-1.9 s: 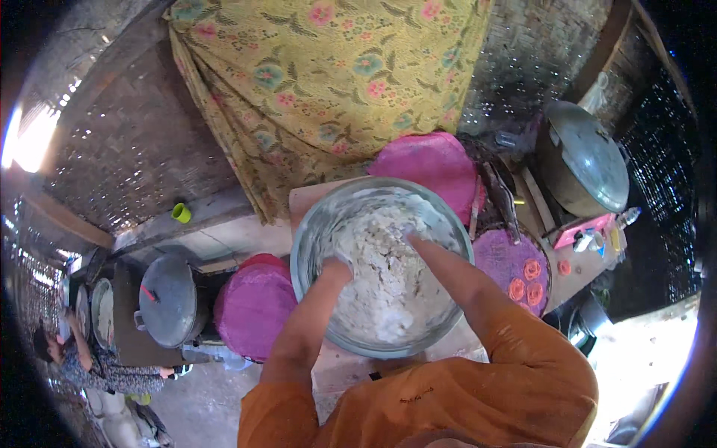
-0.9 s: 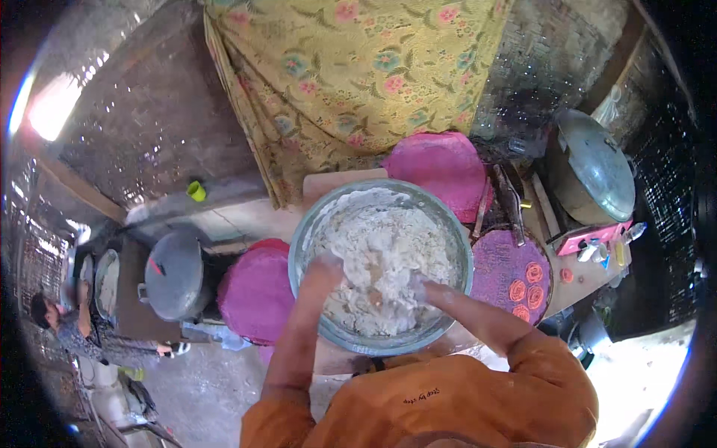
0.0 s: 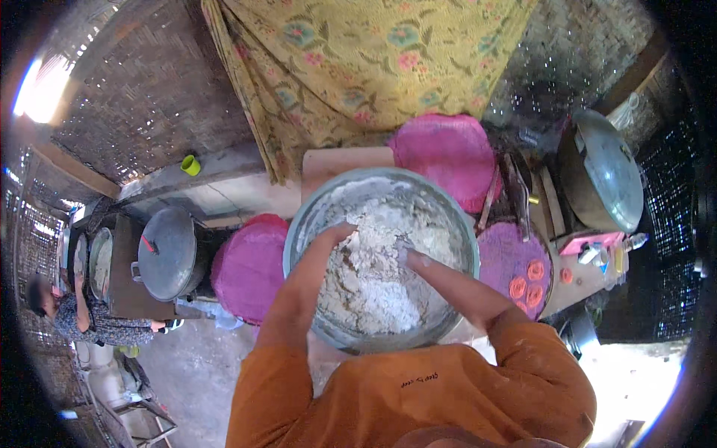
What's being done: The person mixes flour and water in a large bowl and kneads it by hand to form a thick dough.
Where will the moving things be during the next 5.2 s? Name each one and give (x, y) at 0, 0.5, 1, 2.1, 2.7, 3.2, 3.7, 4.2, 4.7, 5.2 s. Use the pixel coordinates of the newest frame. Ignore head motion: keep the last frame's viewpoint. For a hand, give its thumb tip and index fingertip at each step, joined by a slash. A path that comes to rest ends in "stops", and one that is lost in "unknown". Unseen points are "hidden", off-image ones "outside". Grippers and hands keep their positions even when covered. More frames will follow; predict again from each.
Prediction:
left hand: (361, 229)/(354, 227) (389, 272)/(392, 265) (364, 238)/(360, 229) (358, 247)/(349, 239) (369, 298)/(368, 298) (379, 315)/(378, 312) (354, 230)/(350, 225) (362, 276)/(359, 268) (385, 307)/(383, 302) (377, 251)/(373, 233)
right hand: (383, 261)/(388, 255) (417, 272)/(422, 267) (409, 229)/(405, 234) (384, 247)/(383, 243) (375, 227)/(375, 224) (362, 265)/(361, 262) (378, 220)/(378, 218) (400, 257)/(392, 262) (411, 286)/(407, 286) (416, 226)/(414, 230)

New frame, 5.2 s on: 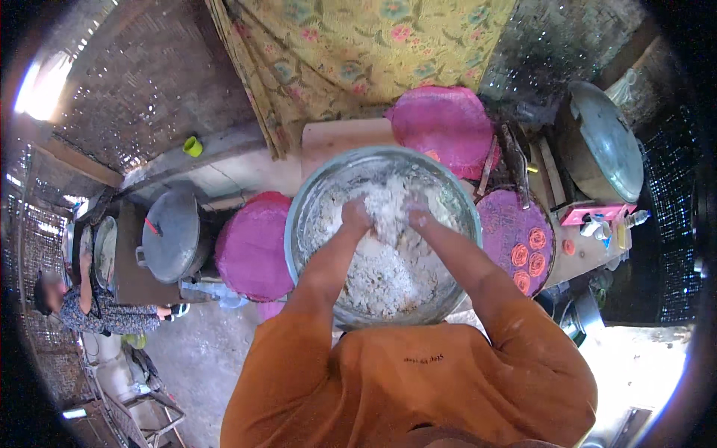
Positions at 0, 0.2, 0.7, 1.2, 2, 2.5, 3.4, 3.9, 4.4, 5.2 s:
left hand: (373, 219)/(369, 202) (354, 247)/(354, 230) (354, 249)/(352, 236) (353, 238)/(355, 228) (365, 213)/(365, 207) (355, 248)/(352, 245) (380, 216)/(379, 215) (335, 273)/(333, 272) (361, 217)/(359, 214) (352, 217)/(350, 214)
right hand: (411, 196)/(410, 200) (397, 251)/(397, 256) (383, 232)/(377, 239) (387, 247)/(386, 250) (399, 225)/(402, 226) (393, 275)/(394, 276) (404, 233)/(403, 235) (381, 292)/(383, 287) (391, 222)/(391, 218) (381, 202)/(382, 200)

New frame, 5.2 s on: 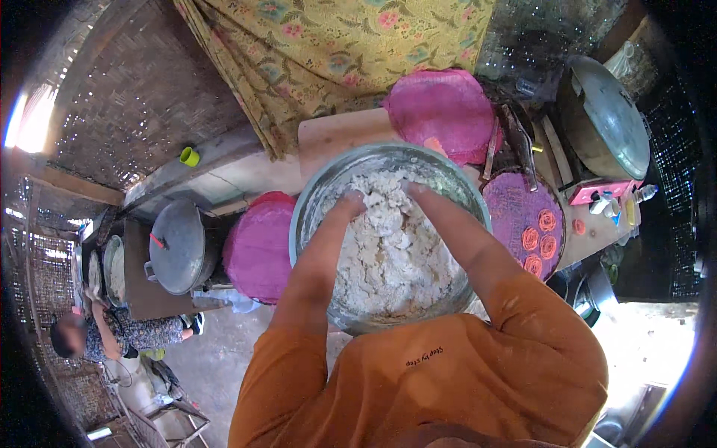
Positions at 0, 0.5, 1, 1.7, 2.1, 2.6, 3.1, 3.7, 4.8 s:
left hand: (361, 208)/(359, 205) (364, 289)/(363, 286) (383, 245)/(379, 245) (350, 282)/(347, 279) (363, 227)/(360, 222) (372, 239)/(370, 236) (405, 250)/(402, 249) (367, 270)/(368, 266) (362, 238)/(364, 231)
right hand: (390, 190)/(391, 189) (447, 282)/(446, 282) (424, 240)/(421, 235) (410, 288)/(407, 279) (389, 227)/(384, 220) (413, 233)/(405, 230) (428, 248)/(425, 241) (416, 280)/(411, 276) (421, 236)/(423, 236)

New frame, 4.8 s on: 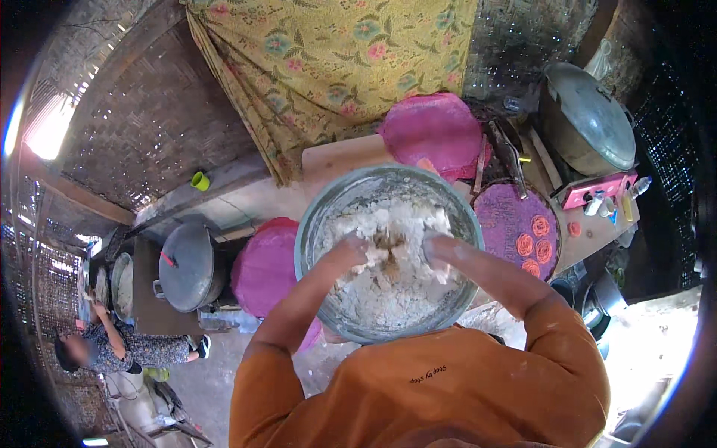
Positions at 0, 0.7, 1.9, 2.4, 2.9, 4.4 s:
left hand: (367, 253)/(369, 247) (372, 244)/(372, 238) (385, 248)/(384, 243) (350, 279)/(348, 277) (365, 231)/(362, 233) (369, 280)/(379, 269)
right hand: (423, 250)/(424, 251) (407, 231)/(410, 232) (418, 251)/(420, 250) (386, 292)/(388, 280) (394, 236)/(395, 227) (439, 274)/(435, 269)

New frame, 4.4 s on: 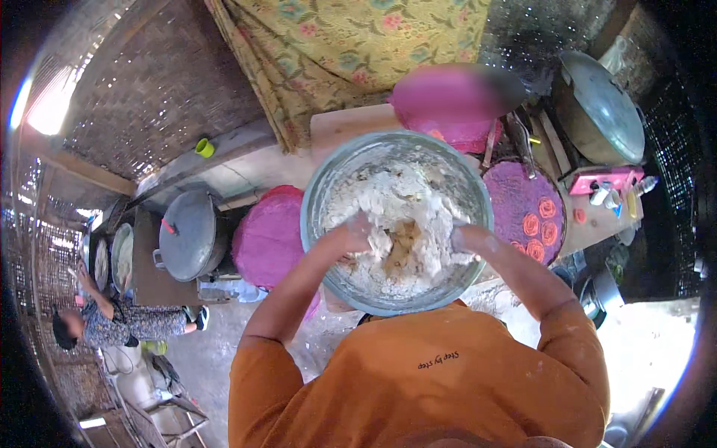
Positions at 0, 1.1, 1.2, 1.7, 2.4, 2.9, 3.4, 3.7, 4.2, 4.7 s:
white flour dough: (400, 230) (392, 233) (393, 233) (398, 234) (394, 228) (392, 232) (391, 231) (381, 231) (387, 231) (377, 192)
left hand: (370, 246)/(380, 235) (377, 199)/(372, 194) (378, 203)/(373, 198) (387, 277)/(386, 275) (390, 201)/(384, 191) (359, 244)/(357, 240) (372, 201)/(369, 193) (359, 198)/(358, 196) (363, 199)/(360, 198) (346, 200)/(342, 197)
right hand: (442, 242)/(437, 237) (394, 190)/(398, 187) (395, 193)/(399, 191) (444, 276)/(445, 273) (410, 210)/(416, 210) (409, 236)/(399, 238) (393, 218)/(404, 215) (385, 214)/(396, 210) (407, 204)/(407, 196) (339, 168)/(346, 174)

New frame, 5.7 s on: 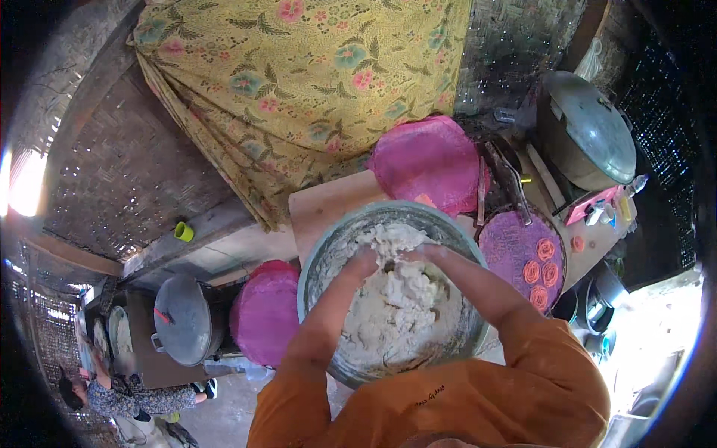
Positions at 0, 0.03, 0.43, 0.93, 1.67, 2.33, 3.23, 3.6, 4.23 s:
white flour dough: (394, 293) (393, 292) (391, 293) (398, 301) (398, 297) (396, 303) (398, 307) (397, 303) (406, 311)
left hand: (379, 260)/(383, 246) (378, 259)/(381, 245) (379, 264)/(377, 257) (401, 334)/(404, 324) (393, 266)/(388, 262) (379, 298)/(377, 296) (370, 300)/(366, 285) (363, 283)/(355, 280) (399, 363)/(396, 354)
right hand: (400, 243)/(402, 244) (398, 242)/(400, 243) (397, 252)/(399, 249) (439, 322)/(436, 318) (421, 237)/(408, 232) (404, 278)/(392, 281) (408, 291)/(409, 291) (384, 275)/(389, 271) (458, 347)/(455, 337)

